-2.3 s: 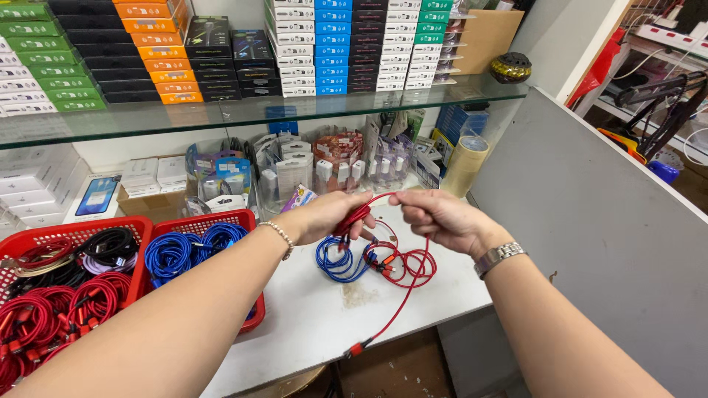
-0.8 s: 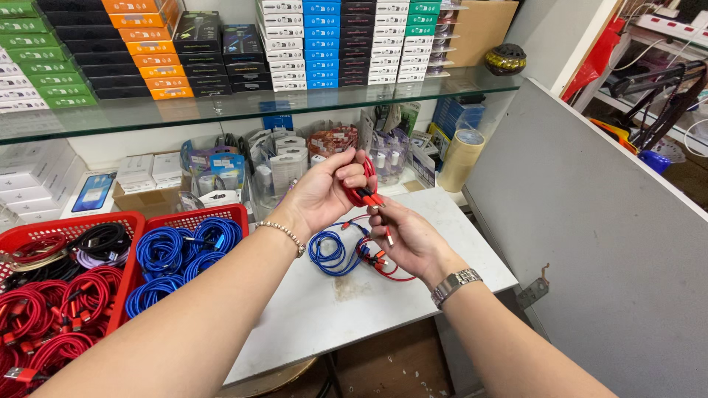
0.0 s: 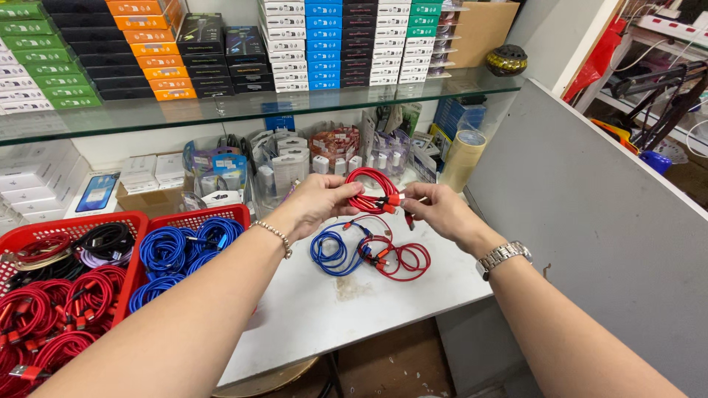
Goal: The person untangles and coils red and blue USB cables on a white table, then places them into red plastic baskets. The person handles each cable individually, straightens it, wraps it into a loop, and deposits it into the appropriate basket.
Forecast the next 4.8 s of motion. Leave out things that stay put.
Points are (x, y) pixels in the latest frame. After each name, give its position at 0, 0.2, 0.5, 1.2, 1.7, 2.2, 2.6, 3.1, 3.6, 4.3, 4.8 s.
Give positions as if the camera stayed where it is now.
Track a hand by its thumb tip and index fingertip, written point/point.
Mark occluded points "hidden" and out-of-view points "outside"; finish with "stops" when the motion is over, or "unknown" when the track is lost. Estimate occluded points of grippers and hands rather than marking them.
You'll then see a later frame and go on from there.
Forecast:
red USB cable: (372, 191) (384, 194) (379, 203) (348, 195) (367, 189) (367, 195) (368, 212) (366, 214) (341, 210) (214, 234) (119, 269)
left hand: (359, 185)/(363, 191) (368, 189)/(373, 195) (370, 200)/(373, 207) (345, 188)/(337, 188) (358, 188)/(361, 194) (357, 199)/(355, 203) (355, 201)/(359, 204) (363, 207)/(368, 208) (333, 204)/(333, 208) (194, 225)/(192, 230) (85, 266)/(88, 272)
right hand: (403, 205)/(397, 206) (415, 197)/(407, 196) (405, 212)/(389, 214) (386, 189)/(377, 201) (381, 213)/(381, 218) (381, 204)/(376, 203) (376, 209)/(374, 206) (367, 214)/(369, 202) (360, 200)/(354, 200) (226, 223)/(225, 222) (132, 253)/(132, 252)

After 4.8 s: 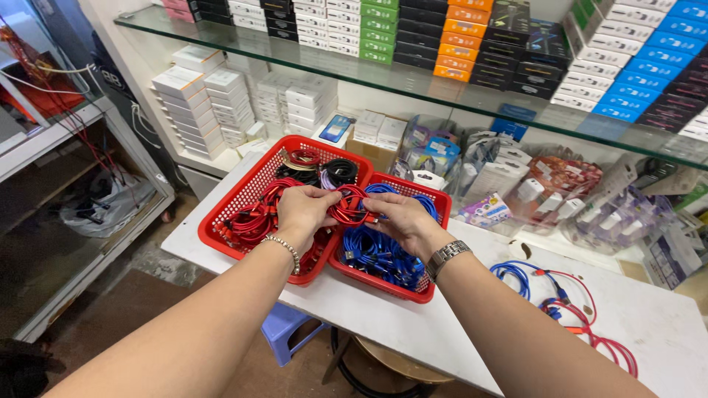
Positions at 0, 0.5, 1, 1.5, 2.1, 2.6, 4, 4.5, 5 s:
red USB cable: (348, 206) (320, 205) (323, 205) (316, 213) stops
blue USB cable: (513, 281) (513, 281) (513, 281) (513, 281) (513, 281) (513, 281) (563, 350) (587, 287) (574, 281)
left hand: (339, 194)/(336, 198) (305, 201)/(303, 197) (307, 197)/(299, 180) (399, 200)/(397, 192) (546, 261)/(543, 255) (509, 265)/(506, 267) (606, 254)/(589, 269) (535, 219)/(531, 232) (555, 228)/(563, 239)
right hand: (368, 201)/(364, 198) (332, 211)/(337, 192) (330, 207)/(337, 191) (404, 215)/(408, 203) (551, 286)/(555, 276) (511, 333)/(497, 317) (605, 283)/(584, 291) (686, 352)/(658, 360) (650, 340)/(631, 372)

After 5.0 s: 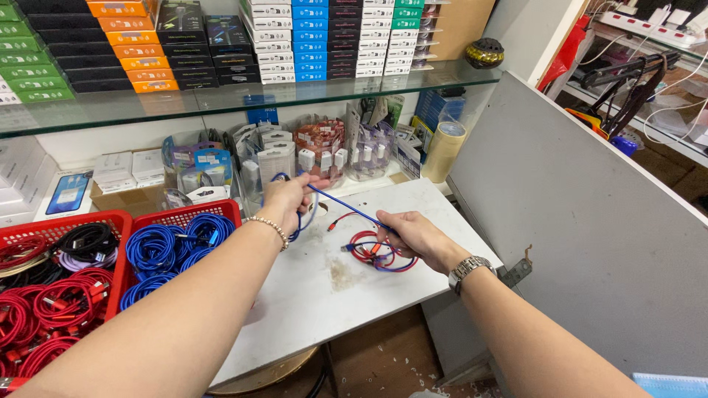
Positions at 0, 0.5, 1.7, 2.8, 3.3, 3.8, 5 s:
blue USB cable: (337, 203) (334, 199) (340, 162) (329, 187) (354, 159) (327, 190) (353, 177)
left hand: (307, 174)/(318, 178) (266, 152)/(266, 158) (328, 162)/(336, 182) (339, 174)/(345, 191) (338, 103)/(356, 105) (336, 171)/(344, 195) (361, 144)/(361, 164)
right hand: (380, 213)/(382, 240) (424, 240)/(437, 267) (376, 142)/(368, 155) (380, 158)/(375, 173) (357, 181)/(348, 191) (372, 159)/(365, 171) (405, 151)/(400, 161)

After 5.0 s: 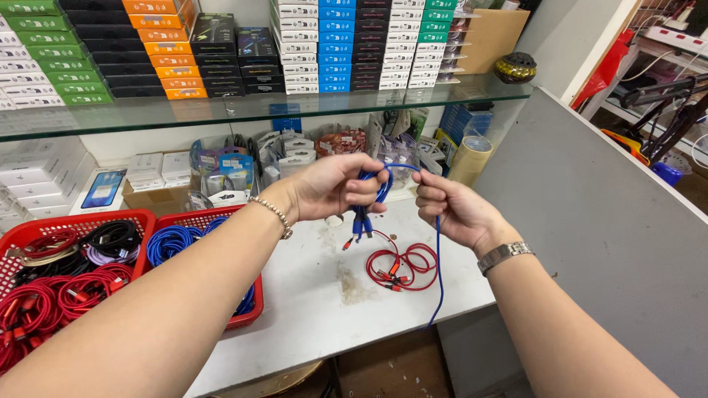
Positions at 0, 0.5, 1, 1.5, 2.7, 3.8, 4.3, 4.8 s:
blue USB cable: (371, 192) (352, 182) (365, 202) (359, 176) (343, 175) (374, 207) (380, 205) (374, 212)
left hand: (379, 161)/(379, 181) (369, 164)/(374, 175) (369, 173)/(369, 194) (365, 138)/(379, 152) (350, 156)/(362, 162) (375, 180)/(383, 191) (391, 193)/(382, 189) (377, 204)/(380, 194)
right hand: (425, 169)/(419, 179) (355, 222)/(338, 230) (422, 186)/(413, 192) (357, 232)/(339, 242) (355, 213)/(350, 208) (387, 192)/(380, 191) (389, 191)/(385, 195) (387, 205)/(386, 205)

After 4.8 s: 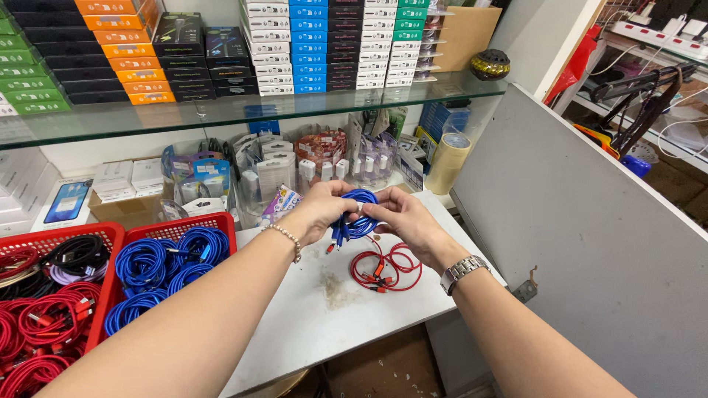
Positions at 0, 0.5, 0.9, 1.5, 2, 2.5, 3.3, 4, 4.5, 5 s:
blue USB cable: (356, 213) (372, 232) (376, 214) (296, 215) (201, 235) (190, 241) stops
red USB cable: (384, 266) (384, 266) (384, 266) (384, 266) (384, 266) (384, 266) (374, 237) (370, 216) (381, 205) (329, 239)
left hand: (359, 205)/(361, 194) (365, 225)/(396, 181) (370, 213)/(370, 198) (284, 213)/(276, 201) (179, 237)/(177, 227) (166, 244)/(163, 232) (342, 239)/(339, 235) (356, 223)/(364, 225) (313, 246)/(311, 253) (314, 179)/(324, 187)
right hand: (368, 206)/(368, 205) (380, 208)/(372, 223) (391, 200)/(384, 207) (308, 211)/(308, 211) (216, 231)/(216, 219) (201, 243)/(205, 229) (362, 264)/(368, 254) (375, 234)/(381, 242) (398, 167)/(393, 172) (369, 185)/(361, 202)

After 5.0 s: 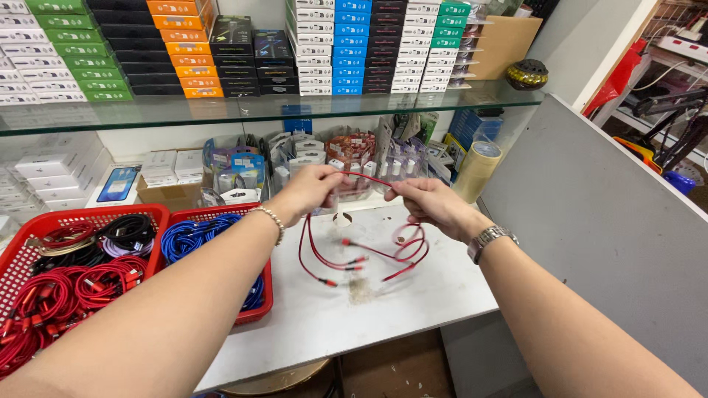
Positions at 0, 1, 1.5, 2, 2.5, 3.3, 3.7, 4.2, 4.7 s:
red USB cable: (371, 221) (364, 228) (359, 214) (357, 215) (365, 152) (353, 215) (360, 181) (352, 207) (365, 177)
left hand: (343, 176)/(352, 185) (303, 164)/(312, 167) (360, 192)/(361, 205) (364, 193)/(362, 210) (324, 124)/(339, 126) (355, 194)/(363, 210) (358, 148)/(372, 155) (359, 185)/(367, 208) (376, 151)/(386, 162)
right hand: (396, 186)/(387, 201) (417, 222)/(421, 242) (393, 202)/(383, 210) (411, 184)/(399, 195) (434, 212)/(427, 216) (419, 165)/(409, 171) (353, 221)/(335, 235) (404, 167)/(394, 178) (362, 219)/(348, 231)

